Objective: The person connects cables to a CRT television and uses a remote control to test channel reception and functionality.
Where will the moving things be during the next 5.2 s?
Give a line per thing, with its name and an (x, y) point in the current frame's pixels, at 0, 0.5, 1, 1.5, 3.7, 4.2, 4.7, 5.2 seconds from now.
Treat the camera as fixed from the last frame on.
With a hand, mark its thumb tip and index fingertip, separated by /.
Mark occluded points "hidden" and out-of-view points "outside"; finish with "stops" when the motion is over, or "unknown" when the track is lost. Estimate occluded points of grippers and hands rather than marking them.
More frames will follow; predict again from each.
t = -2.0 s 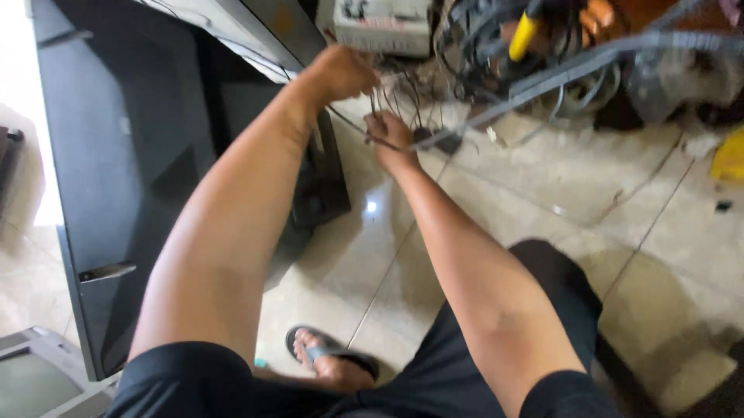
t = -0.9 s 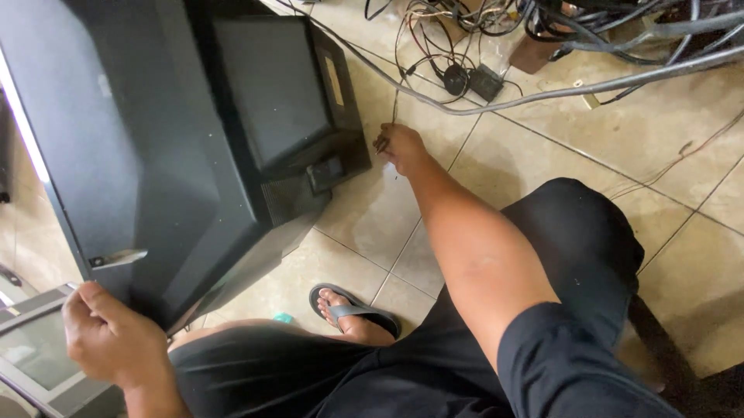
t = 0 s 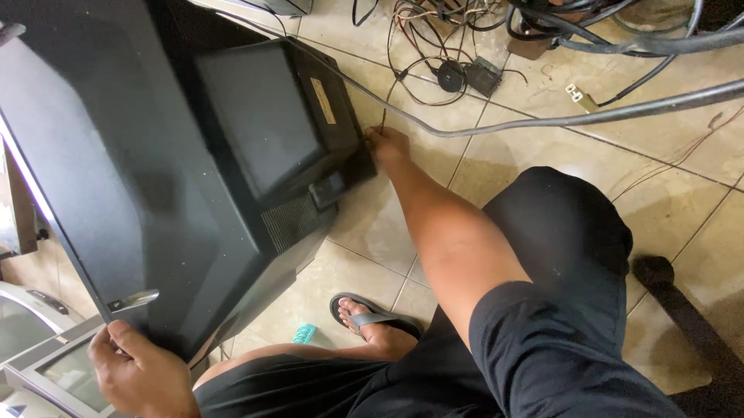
black CRT television: (169, 163) (166, 162) (161, 154) (162, 160) (193, 235) (231, 237) (231, 217) (269, 137)
thin black AV cable: (385, 114) (381, 112) (373, 101) (366, 106) (392, 139) (363, 218) hidden hidden
left hand: (111, 331)/(115, 329) (111, 324)/(117, 323) (104, 318)/(112, 318) (116, 326)/(122, 326) outside/(145, 377) outside/(216, 404) outside/(249, 407) (255, 327)/(259, 310)
right hand: (370, 132)/(368, 132) (367, 126)/(365, 128) (358, 119)/(359, 126) (364, 127)/(362, 124) (384, 162)/(381, 168) (328, 241)/(338, 206) (283, 157)/(329, 117) (304, 153)/(331, 125)

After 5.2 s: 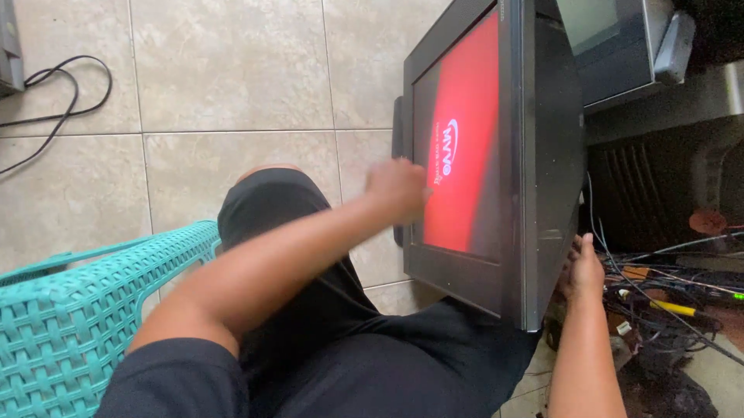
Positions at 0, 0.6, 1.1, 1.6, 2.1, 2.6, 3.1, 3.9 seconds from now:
black CRT television: (488, 157) (509, 142) (493, 131) (499, 130) (519, 140) (519, 160) (512, 171) (495, 171)
left hand: (427, 192)/(410, 182) (328, 143)/(302, 116) (326, 150)/(310, 144) (422, 136)/(406, 142) (478, 180)/(444, 179) (484, 201)/(445, 199) (500, 197)/(453, 201) (499, 211)/(456, 206)
right hand: (591, 230)/(575, 232) (542, 278)/(545, 272) (531, 272)/(537, 262) (531, 281)/(538, 275) (547, 286)/(547, 291) (550, 296)/(552, 300) (554, 310)/(556, 315) (550, 331)/(553, 336)

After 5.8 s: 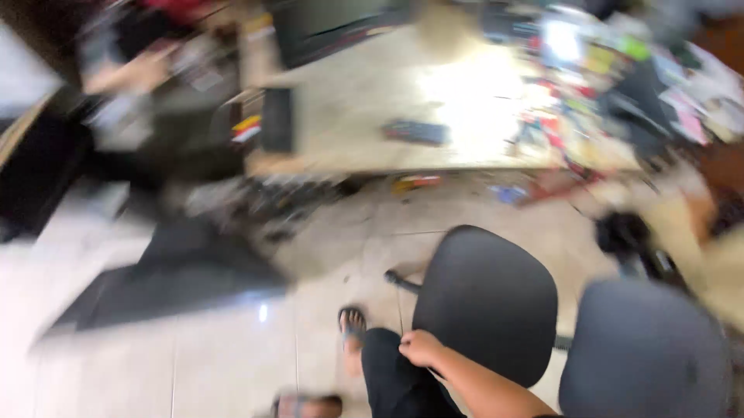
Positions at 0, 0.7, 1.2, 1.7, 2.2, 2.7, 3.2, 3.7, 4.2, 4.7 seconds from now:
right hand: (402, 347)/(404, 350) outside outside outside outside outside outside outside outside outside

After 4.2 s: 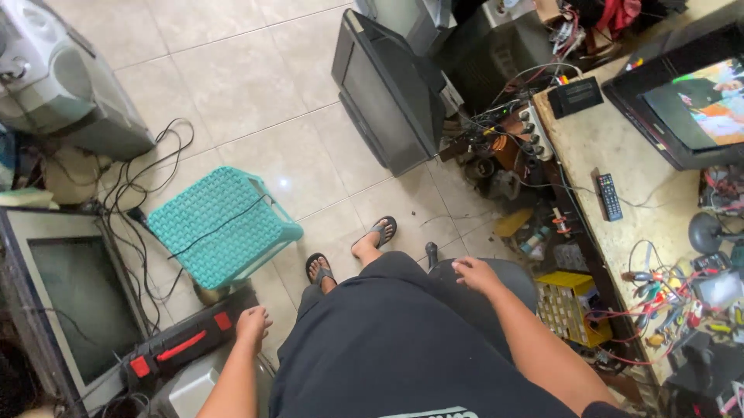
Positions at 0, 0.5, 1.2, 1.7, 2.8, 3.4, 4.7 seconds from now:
left hand: (262, 307)/(264, 308) (251, 266)/(254, 270) (281, 180)/(279, 186) (329, 166)/(324, 173) (397, 28)/(384, 37) (446, 36)/(437, 42) (576, 44)/(577, 45)
right hand: (457, 266)/(455, 265) (451, 266)/(450, 267) (453, 254)/(447, 258) (494, 212)/(487, 217) (559, 82)/(556, 95) (597, 14)/(595, 14) (601, 25)/(604, 17)

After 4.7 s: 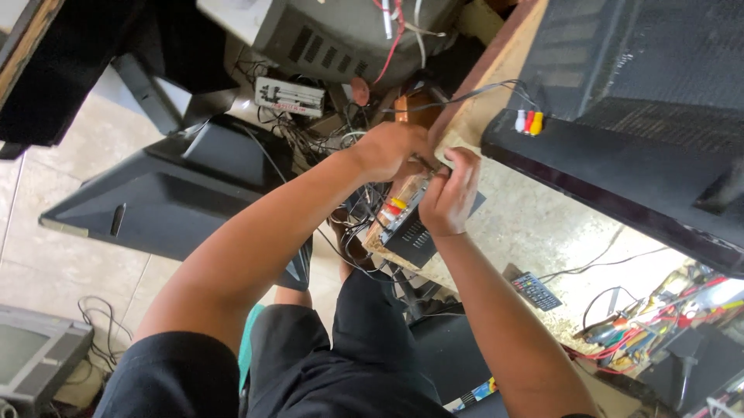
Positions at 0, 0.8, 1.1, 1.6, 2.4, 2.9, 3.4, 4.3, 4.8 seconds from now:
white antenna cable: (352, 136) (362, 133) (343, 105) (366, 102) (385, 114) (381, 107) (378, 103) (375, 115) (285, 162)
left hand: (424, 174)/(428, 167) (422, 166)/(414, 164) (390, 137)/(396, 137) (393, 141)/(390, 133) (403, 168)/(399, 164) (405, 166)/(396, 162) (399, 163)/(390, 155) (399, 178)/(395, 171) (318, 183)/(320, 177)
right hand: (445, 167)/(441, 147) (449, 174)/(444, 143) (443, 172)/(440, 147) (448, 172)/(446, 149) (445, 174)/(440, 155) (442, 171)/(438, 153) (441, 170)/(436, 153) (437, 172)/(430, 156) (414, 167)/(406, 150)

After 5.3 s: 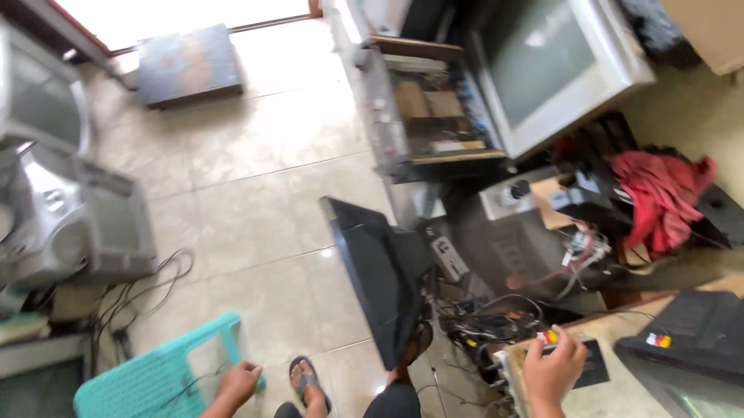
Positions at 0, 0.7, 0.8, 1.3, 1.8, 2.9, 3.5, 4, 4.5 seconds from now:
left hand: (260, 367)/(255, 373) outside outside outside outside outside outside outside outside
right hand: (543, 341)/(555, 328) outside outside outside outside outside outside outside outside

